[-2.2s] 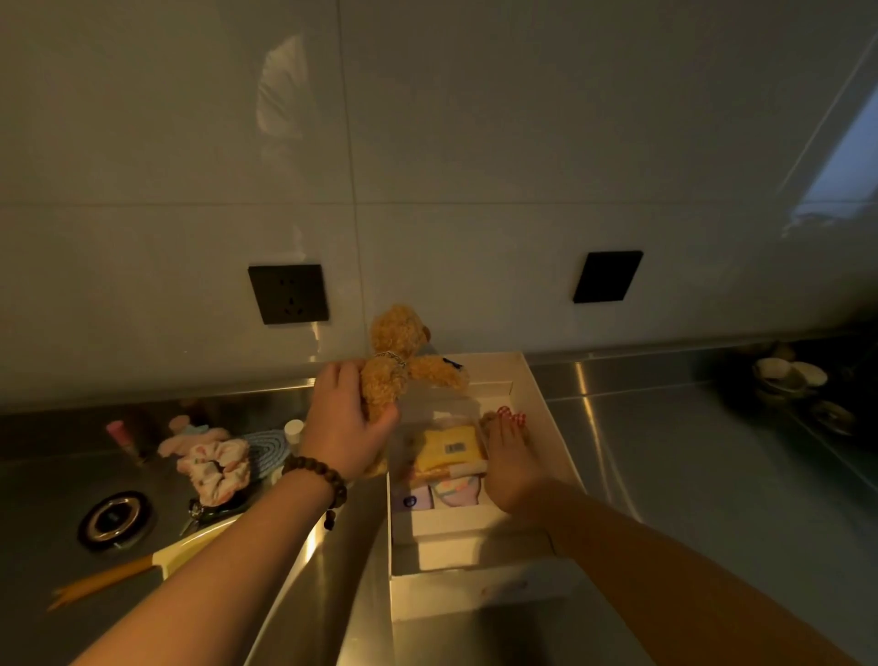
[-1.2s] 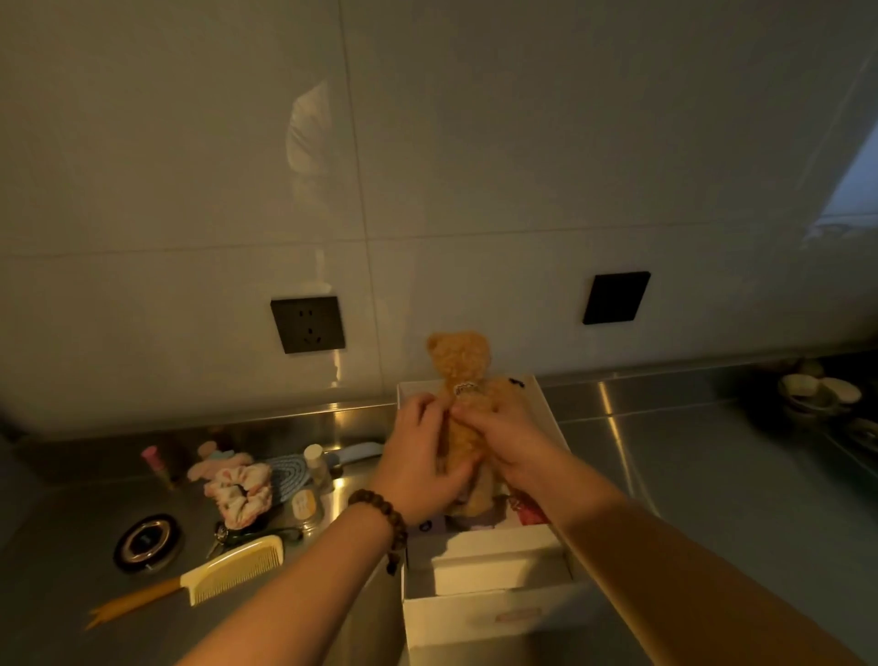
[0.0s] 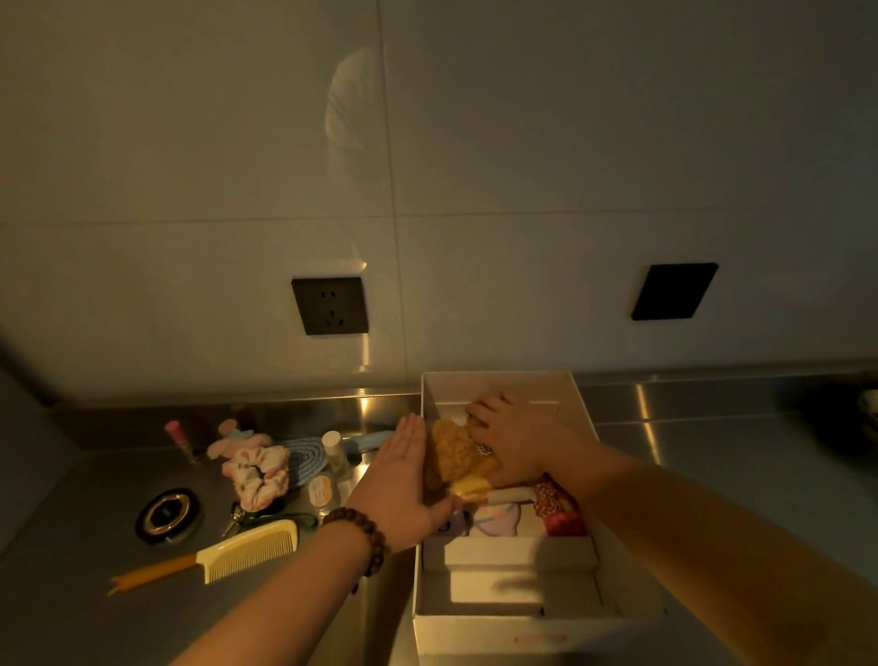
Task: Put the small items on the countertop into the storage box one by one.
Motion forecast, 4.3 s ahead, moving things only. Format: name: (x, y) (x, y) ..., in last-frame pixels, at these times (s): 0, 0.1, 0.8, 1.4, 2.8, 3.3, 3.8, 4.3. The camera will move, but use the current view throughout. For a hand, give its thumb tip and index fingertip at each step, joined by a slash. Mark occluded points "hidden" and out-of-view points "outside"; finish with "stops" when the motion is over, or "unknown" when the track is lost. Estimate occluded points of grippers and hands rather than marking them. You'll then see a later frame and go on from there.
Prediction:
brown teddy bear: (469, 450) (470, 447) (481, 425) (476, 424) (501, 436) stops
pink scrunchie and hair accessory bunch: (255, 470) (255, 470) (255, 470) (255, 470) (229, 475) (236, 448) (258, 402) (569, 390)
round black compact: (167, 515) (167, 515) (167, 515) (167, 515) (167, 515) (175, 509) (225, 453) (473, 463)
left hand: (464, 489)/(422, 405) (465, 491)/(422, 405) (463, 489)/(421, 406) (463, 491)/(421, 407) (166, 562)/(122, 515) (189, 523)/(170, 478) (245, 475)/(225, 425) (486, 501)/(486, 424)
right hand: (479, 473)/(460, 418) (478, 465)/(462, 417) (462, 436)/(475, 400) (499, 439)/(485, 409) (212, 528)/(222, 467) (231, 457)/(241, 418) (245, 417)/(250, 377) (551, 402)/(562, 364)

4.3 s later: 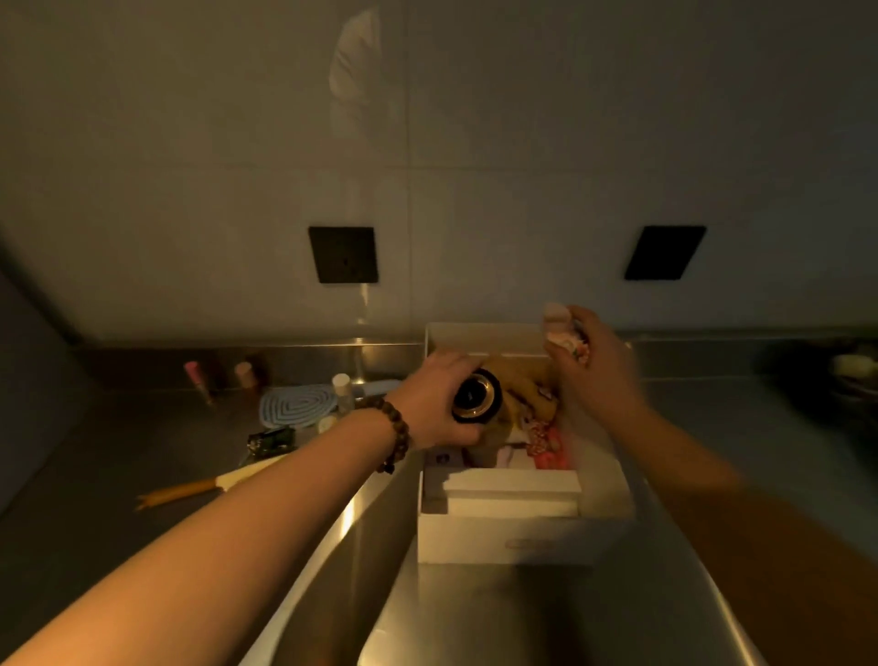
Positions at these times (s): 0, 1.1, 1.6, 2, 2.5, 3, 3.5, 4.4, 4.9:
pink scrunchie and hair accessory bunch: (564, 334) (560, 359) (450, 478) (453, 495) (465, 500) (490, 499) stops
round black compact: (475, 395) (552, 457) stops
bright pink capped tube: (198, 379) (198, 379) (198, 379) (198, 379) (198, 379) (198, 379) (198, 379) (189, 368) (273, 309)
brownish pink lip gloss: (248, 380) (248, 380) (248, 380) (248, 380) (248, 380) (248, 380) (248, 380) (252, 370) (325, 343)
clear bottle with white cap: (343, 391) (343, 391) (343, 391) (343, 391) (343, 391) (343, 391) (343, 388) (262, 369) (365, 325)
left hand: (486, 427)/(487, 362) (525, 429)/(535, 383) (443, 435)/(435, 376) (439, 431)/(430, 374) (438, 429)/(431, 374) (339, 434)/(323, 399) (237, 397)/(168, 369) (204, 378)/(196, 373) (293, 321)/(281, 306)
right hand: (547, 344)/(558, 310) (549, 364)/(553, 331) (455, 508)/(433, 459) (451, 513)/(445, 484) (468, 493)/(457, 489) (363, 380)/(357, 371) (327, 400)/(332, 383) (236, 367)/(254, 365) (329, 322)/(340, 321)

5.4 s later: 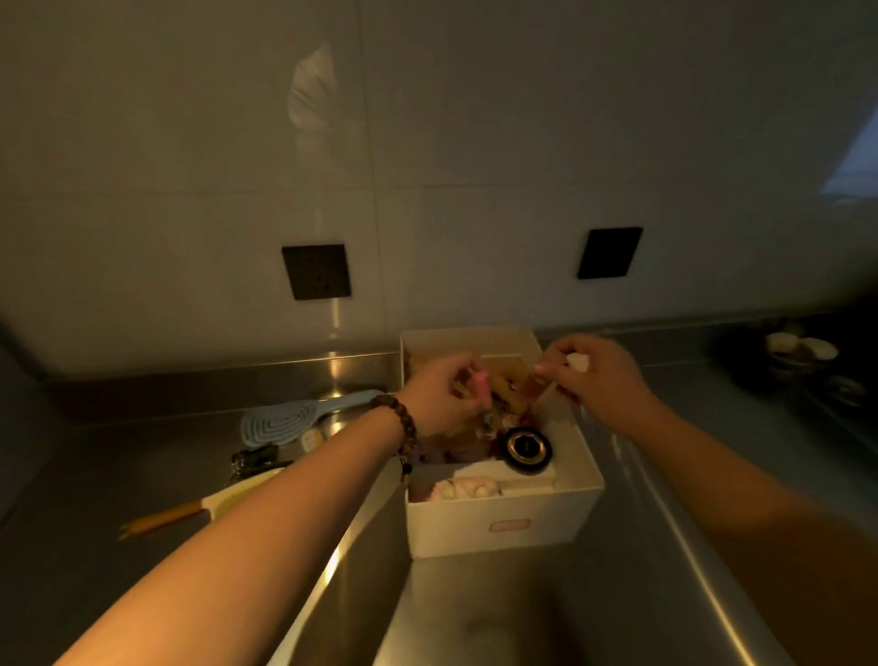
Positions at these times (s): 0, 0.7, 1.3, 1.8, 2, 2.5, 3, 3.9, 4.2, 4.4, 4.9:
bright pink capped tube: (483, 391) (498, 445) (511, 488) (511, 488) (511, 488) hidden hidden hidden hidden hidden hidden
brownish pink lip gloss: (534, 384) (529, 422) (515, 441) (511, 462) (514, 460) (518, 481) stops
clear bottle with white cap: (575, 367) (559, 403) (564, 377) (538, 454) (540, 461) (561, 478) stops
small clear case with cream lid: (313, 441) (313, 441) (313, 441) (313, 441) (313, 441) (313, 441) (308, 443) (299, 448) (296, 420) (324, 354) (541, 323)
cream comb with wooden handle: (213, 504) (213, 504) (213, 504) (213, 504) (213, 504) (213, 504) (213, 504) (241, 506) (232, 467) (260, 392) (478, 371)
left hand: (487, 400)/(486, 380) (515, 474)/(512, 446) (517, 453)/(524, 431) (521, 473)/(519, 454) (525, 457)/(513, 449) (523, 480)/(522, 448) (320, 411)/(327, 409) (243, 511)/(228, 493) (223, 471)/(213, 468) (254, 395)/(247, 390) (477, 359)/(461, 356)
right hand: (535, 368)/(545, 365) (521, 418)/(526, 392) (549, 378)/(541, 366) (536, 446)/(528, 436) (538, 454)/(534, 443) (531, 468)/(518, 430) (374, 431)/(370, 413) (304, 447)/(297, 436) (291, 435)/(296, 404) (322, 370)/(323, 335) (532, 345)/(533, 309)

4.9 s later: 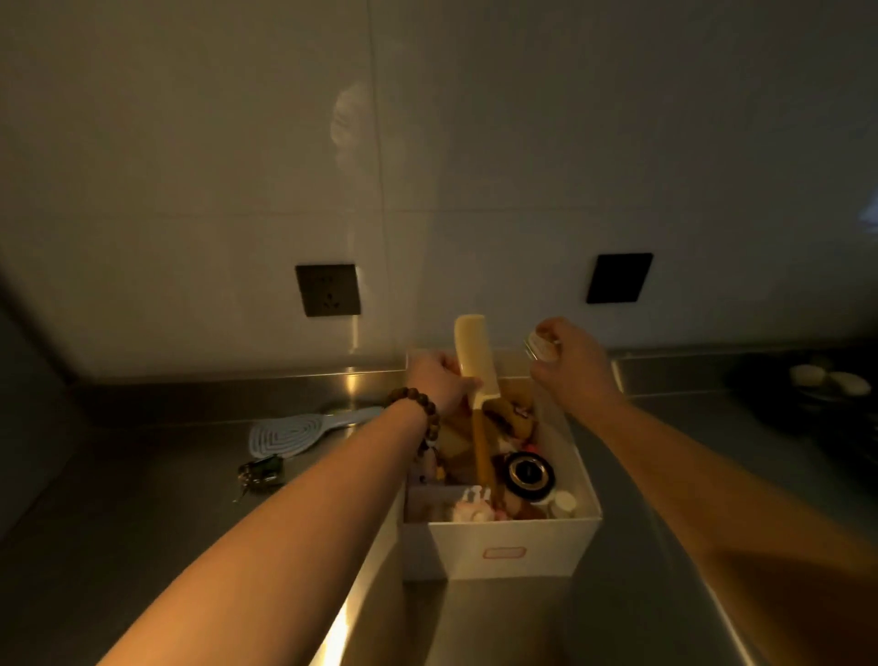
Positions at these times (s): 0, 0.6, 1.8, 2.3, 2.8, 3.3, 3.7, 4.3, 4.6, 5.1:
small clear case with cream lid: (542, 346) (515, 385) (496, 468) stops
cream comb with wooden handle: (479, 391) (476, 499) (474, 476) stops
keys with green strap: (261, 474) (261, 474) (261, 474) (261, 474) (266, 473) (267, 474) (286, 396) (454, 463) (446, 497) (446, 497)
light blue hairbrush: (305, 430) (305, 430) (305, 430) (305, 430) (303, 430) (302, 431) (334, 343) (488, 375) (458, 407) (452, 444)
left hand: (478, 379)/(462, 376) (486, 475)/(487, 410) (440, 448)/(423, 379) (392, 434)/(367, 395) (276, 491)/(243, 432) (258, 483)/(260, 460) (294, 411)/(284, 383) (452, 473)/(453, 429) (448, 458)/(427, 403) (447, 465)/(414, 399)
right hand: (534, 368)/(535, 332) (511, 399)/(505, 363) (497, 473)/(478, 457) (423, 413)/(411, 387) (322, 437)/(316, 417) (320, 435)/(319, 418) (359, 367)/(357, 341) (515, 406)/(521, 378) (482, 436)/(480, 410) (474, 481)/(470, 443)

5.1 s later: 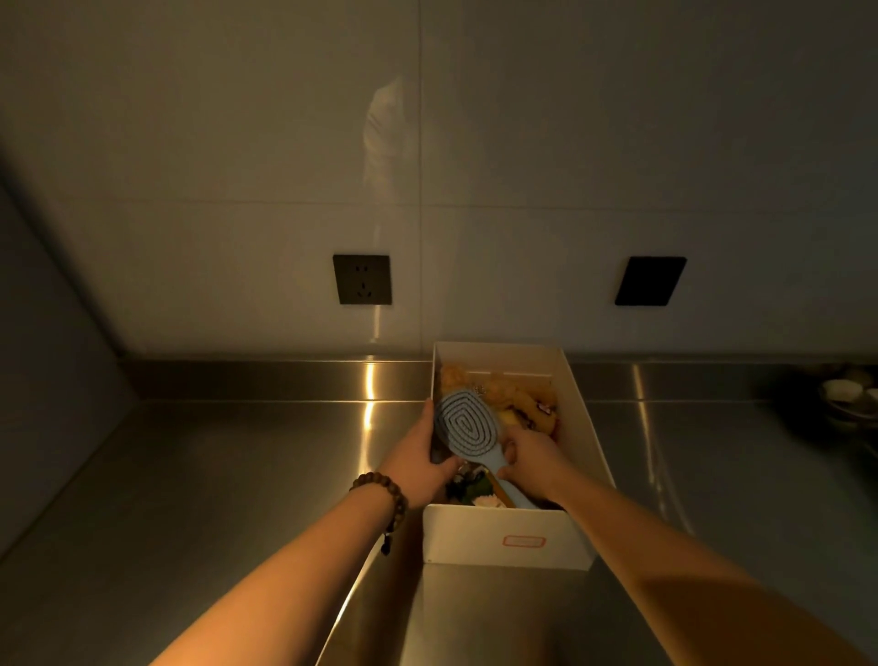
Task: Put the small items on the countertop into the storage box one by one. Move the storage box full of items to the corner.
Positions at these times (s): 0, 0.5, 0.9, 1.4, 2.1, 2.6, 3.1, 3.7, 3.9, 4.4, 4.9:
white storage box: (512, 457) (509, 456) (503, 459) (483, 545) outside outside outside hidden hidden outside outside
brown teddy bear: (505, 397) (504, 397) (496, 398) (468, 468) (453, 559) outside outside hidden hidden outside outside
pink scrunchie and hair accessory bunch: (486, 501) (483, 499) (481, 505) (457, 616) outside outside outside hidden hidden outside outside
round black compact: (550, 470) (550, 470) (545, 470) (533, 562) outside outside outside hidden hidden outside outside
brownish pink lip gloss: hidden hidden hidden (540, 622) outside outside outside hidden hidden outside outside
clear bottle with white cap: (584, 500) (583, 500) (579, 501) (580, 620) outside outside outside hidden hidden outside outside
small clear case with cream lid: (516, 461) (519, 460) (510, 498) (496, 559) outside outside outside hidden hidden outside outside
cream comb with wooden handle: (499, 489) (489, 517) (480, 543) (466, 579) outside hidden hidden hidden hidden hidden hidden
keys with green strap: (469, 488) (471, 487) (475, 497) (444, 635) outside outside hidden hidden hidden hidden outside
light blue hairbrush: (475, 435) (479, 437) (477, 445) (450, 548) outside outside outside hidden hidden hidden outside
yellow wipes packet: hidden (508, 426) (498, 428) (476, 487) (465, 569) outside outside outside outside outside outside
red patterned packet: hidden hidden (554, 451) (544, 546) outside outside outside hidden hidden hidden hidden
left hand: (470, 453)/(441, 389) (473, 450)/(440, 393) (445, 465)/(429, 396) (402, 575)/(376, 487) outside/(343, 599) unknown
right hand: (495, 472)/(492, 435) (540, 441)/(559, 397) (554, 438)/(563, 400) (544, 526)/(552, 470) (567, 625)/(546, 570) unknown

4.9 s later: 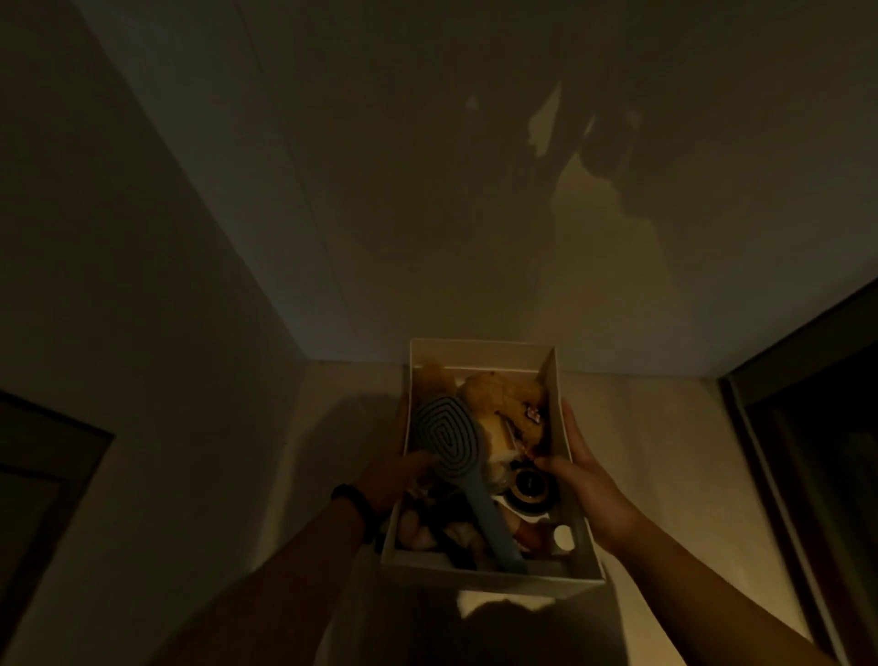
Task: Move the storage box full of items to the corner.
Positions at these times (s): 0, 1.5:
white storage box: (488, 464) (338, 431)
brown teddy bear: (487, 393) (350, 381)
pink scrunchie and hair accessory bunch: (442, 533) (303, 485)
round black compact: (531, 486) (381, 447)
brownish pink lip gloss: (523, 531) (371, 481)
clear bottle with white cap: (561, 538) (395, 483)
keys with green strap: (446, 514) (308, 468)
light blue hairbrush: (460, 456) (322, 426)
yellow wipes packet: (497, 438) (355, 413)
left hand: (436, 453)/(442, 447) (303, 503)/(288, 500)
right hand: (537, 460)/(556, 396) (376, 419)/(391, 372)

